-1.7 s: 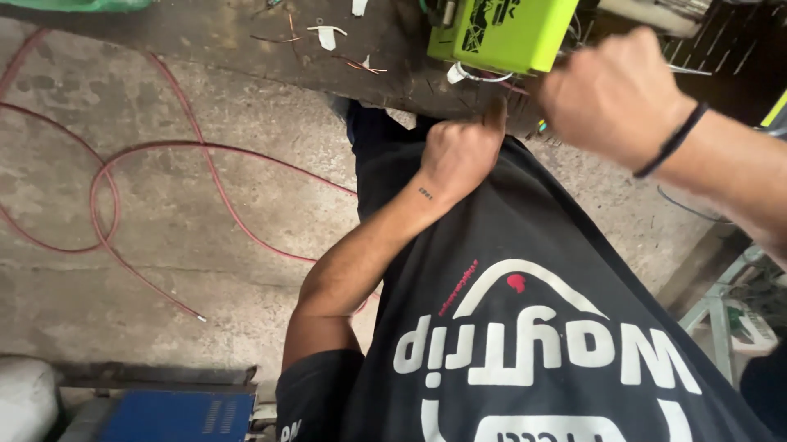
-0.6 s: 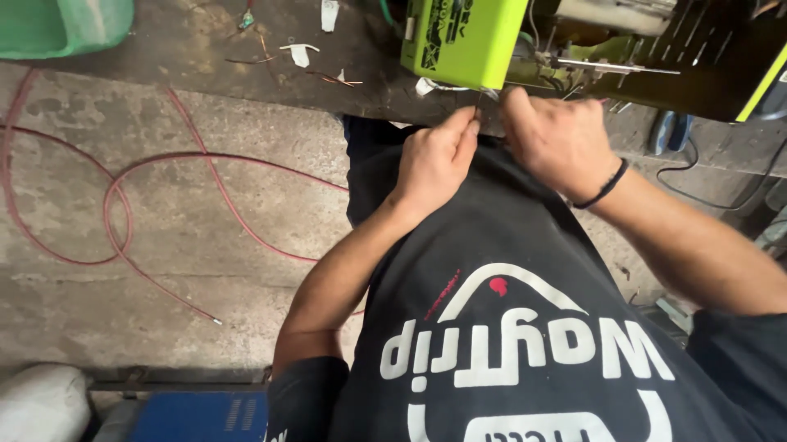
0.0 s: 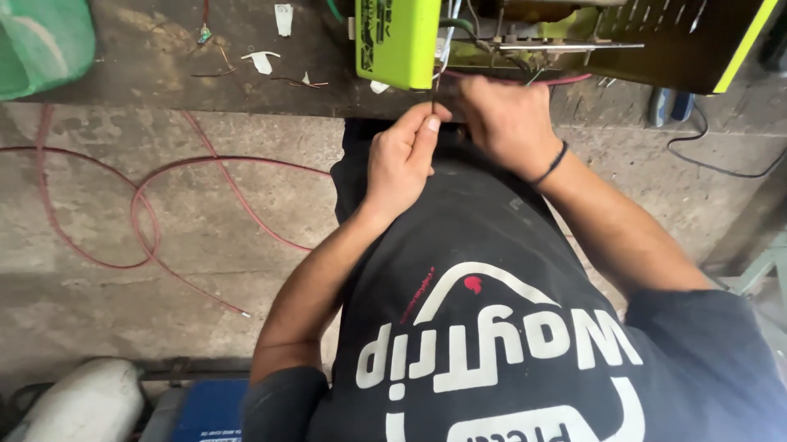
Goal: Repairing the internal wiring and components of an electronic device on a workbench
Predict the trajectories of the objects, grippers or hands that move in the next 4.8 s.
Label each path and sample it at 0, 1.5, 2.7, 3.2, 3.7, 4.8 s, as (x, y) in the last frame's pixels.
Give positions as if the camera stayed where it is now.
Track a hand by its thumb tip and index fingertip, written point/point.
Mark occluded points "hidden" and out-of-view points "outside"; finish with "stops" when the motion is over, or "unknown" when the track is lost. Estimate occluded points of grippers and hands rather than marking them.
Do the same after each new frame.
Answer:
small metal blade: (445, 91) hidden (427, 82) (431, 92) (443, 61) (434, 62)
copper wire with white sleeve: (435, 93) (408, 122) (432, 77) (436, 76) (436, 81) (429, 82)
blue, yellow and green wire bundle: hidden (572, 80) (535, 100) stops
left hand: (428, 122)/(446, 114) (568, 87)/(580, 78) (428, 109)/(441, 116) (432, 110)/(437, 125) (434, 110)/(443, 121) (425, 111)/(436, 123)
right hand: (464, 92)/(479, 88) (623, 184)/(612, 178) (452, 84)/(445, 77) (438, 98)/(439, 91) (455, 75)/(451, 63) (454, 73)/(453, 68)

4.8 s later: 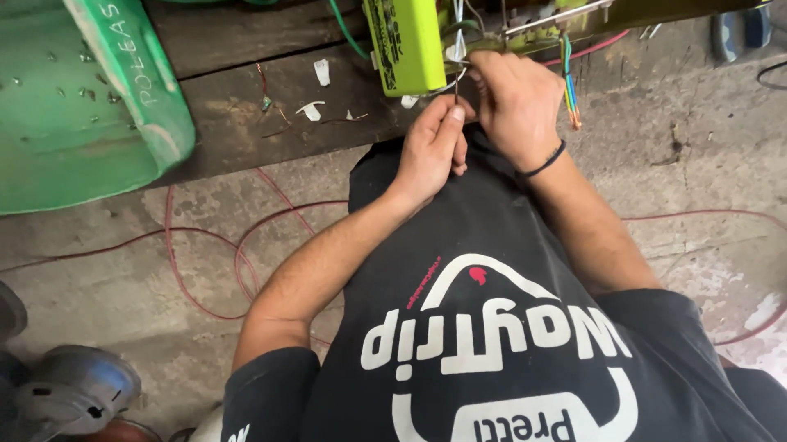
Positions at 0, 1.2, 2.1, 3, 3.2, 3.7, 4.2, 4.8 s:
small metal blade: (456, 64) (446, 92) (449, 94) (445, 102) (444, 104) (445, 109) hidden hidden
copper wire with white sleeve: (456, 83) (453, 98) (454, 102) (455, 99) (455, 97) (458, 98) (463, 96) (469, 104)
left hand: (458, 109)/(471, 118) (454, 114)/(467, 123) (455, 116)/(468, 125) (457, 119)/(470, 127) (456, 118)/(466, 129) (460, 120)/(470, 131) (467, 122)/(474, 138) (473, 124)/(483, 137)
right hand: (476, 68)/(475, 63) (470, 89)/(476, 86) (482, 92)/(480, 91) (468, 86)/(483, 83) (478, 102)/(474, 99) (479, 106)/(474, 103) (487, 104)/(491, 97) (473, 97)/(490, 89)

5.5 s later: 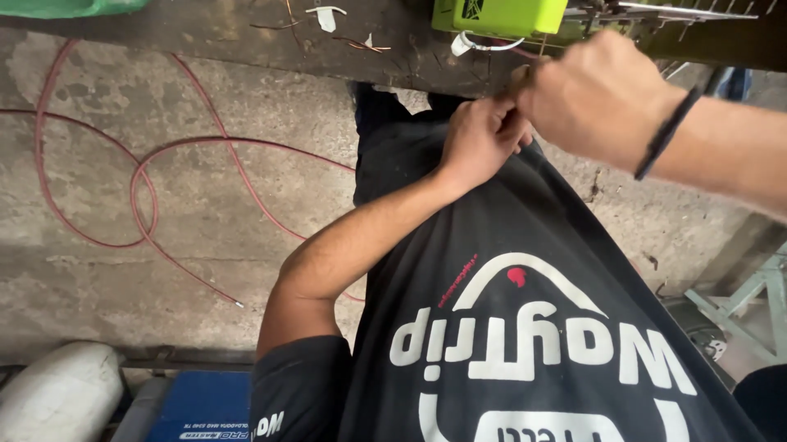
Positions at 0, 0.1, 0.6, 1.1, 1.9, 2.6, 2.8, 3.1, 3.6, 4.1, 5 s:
small metal blade: hidden hidden hidden (518, 54) (526, 54) (528, 39) (539, 30) (529, 42) (534, 35) (538, 31) (533, 26)
copper wire with white sleeve: (528, 88) (529, 90) (530, 77) (521, 58) (521, 61) (519, 60) (521, 58) (518, 62) (519, 63) (523, 59) (524, 59)
left hand: (525, 111)/(523, 132) (528, 104)/(538, 114) (527, 101)/(526, 123) (514, 92)/(525, 103) (516, 92)/(524, 106) (512, 93)/(520, 107) (513, 92)/(521, 106) (510, 96)/(516, 107) (511, 97)/(517, 109) (517, 94)/(523, 106) (514, 96)/(524, 109)
right hand: (533, 101)/(566, 103) (554, 64)/(580, 69) (567, 64)/(569, 49) (536, 64)/(535, 57) (542, 64)/(537, 49) (553, 53)/(536, 47) (556, 39)/(547, 31) (549, 69)/(540, 58) (560, 53)/(543, 44) (557, 37)/(551, 42) (543, 57)/(530, 46)

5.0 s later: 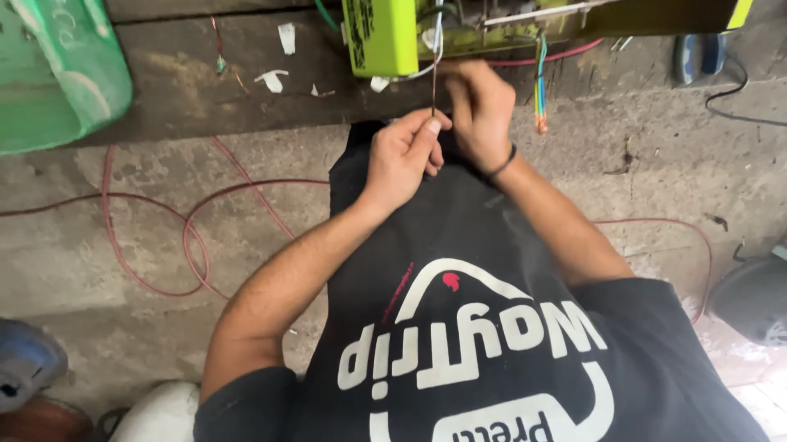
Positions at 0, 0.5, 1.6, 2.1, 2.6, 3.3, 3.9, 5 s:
small metal blade: (435, 56) (434, 53) (436, 43) (434, 63) (432, 84) (425, 88) hidden (465, 96)
copper wire with white sleeve: (434, 86) (436, 83) (435, 83) (431, 93) (426, 105) (425, 108) (429, 108) (431, 79)
left hand: (432, 121)/(449, 128) (436, 120)/(451, 128) (436, 122)/(450, 130) (432, 128)/(433, 134) (426, 135)/(432, 139) (425, 138)/(433, 147) (432, 134)/(438, 129) (437, 112)/(450, 120)
right hand: (455, 78)/(440, 72) (453, 57)/(443, 51) (455, 55)/(444, 45) (463, 87)/(447, 72) (459, 80)/(464, 63) (449, 93)/(457, 77) (442, 96)/(452, 102) (476, 123)/(472, 85)

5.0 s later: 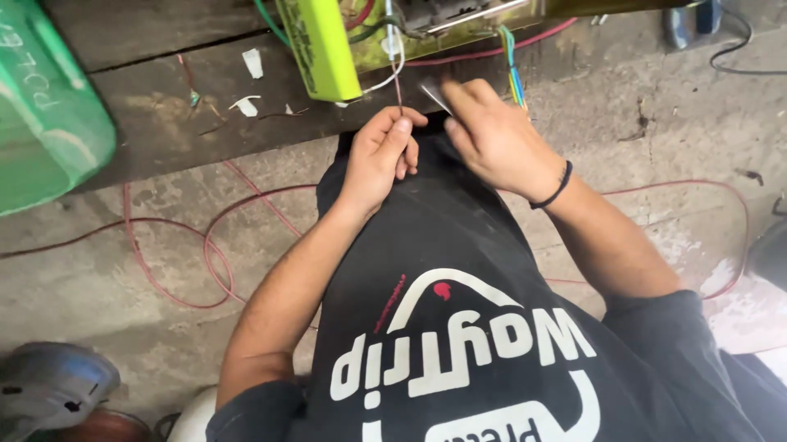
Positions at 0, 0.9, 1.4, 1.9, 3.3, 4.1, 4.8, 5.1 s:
small metal blade: (435, 97) (401, 88) (400, 87) (399, 87) hidden hidden hidden (397, 51)
copper wire with white sleeve: (397, 86) (388, 107) (388, 109) (386, 109) (390, 99) (392, 100) (394, 94) (396, 86)
left hand: (407, 118)/(423, 124) (391, 135)/(408, 137) (390, 137)/(408, 140) (388, 138)/(407, 141) (397, 137)/(413, 144) (398, 138)/(413, 147) (398, 132)/(418, 140) (399, 130)/(422, 138)
right hand: (449, 124)/(442, 85) (420, 87)/(445, 95) (431, 83)/(438, 80) (435, 76)/(443, 72) (407, 78)/(431, 85) (418, 109)/(411, 109) (404, 71)/(397, 70) (403, 55)/(399, 50)

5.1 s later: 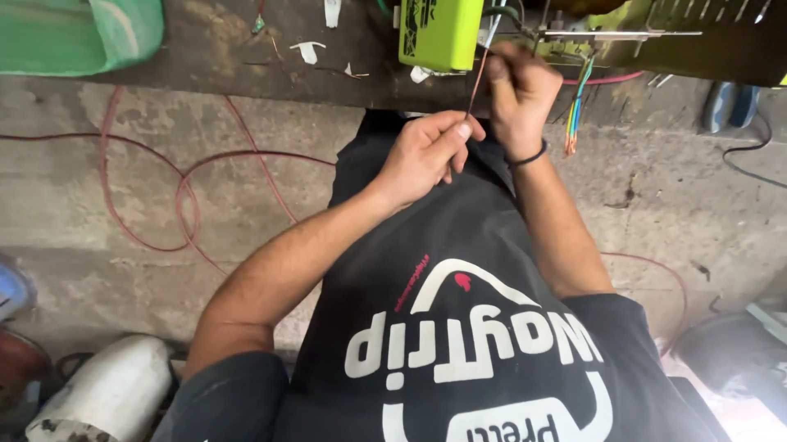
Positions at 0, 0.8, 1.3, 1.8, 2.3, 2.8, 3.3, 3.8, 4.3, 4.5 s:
small metal blade: (487, 50) (484, 57) (477, 77) (479, 76) (468, 104) (478, 90) (480, 76) (473, 92) (470, 106) (463, 89)
copper wire with white sleeve: (477, 82) (471, 83) (461, 96) (462, 91) (462, 99) (465, 95) (464, 100) (463, 102) stops
left hand: (465, 125)/(481, 140) (459, 124)/(472, 136) (453, 130)/(463, 141) (452, 127)/(464, 138) (452, 133)/(465, 142) (455, 133)/(466, 142) (456, 136)/(465, 148) (454, 135)/(464, 148) (454, 138)/(470, 130) (449, 137)/(462, 138)
right hand: (494, 56)/(487, 51) (492, 64)/(486, 60) (488, 85)/(487, 79) (508, 97)/(495, 98) (482, 112)/(490, 116) (489, 109)/(503, 115) (491, 90)/(509, 98) (485, 107)/(504, 115) (484, 116)/(489, 104) (496, 109)/(495, 111)

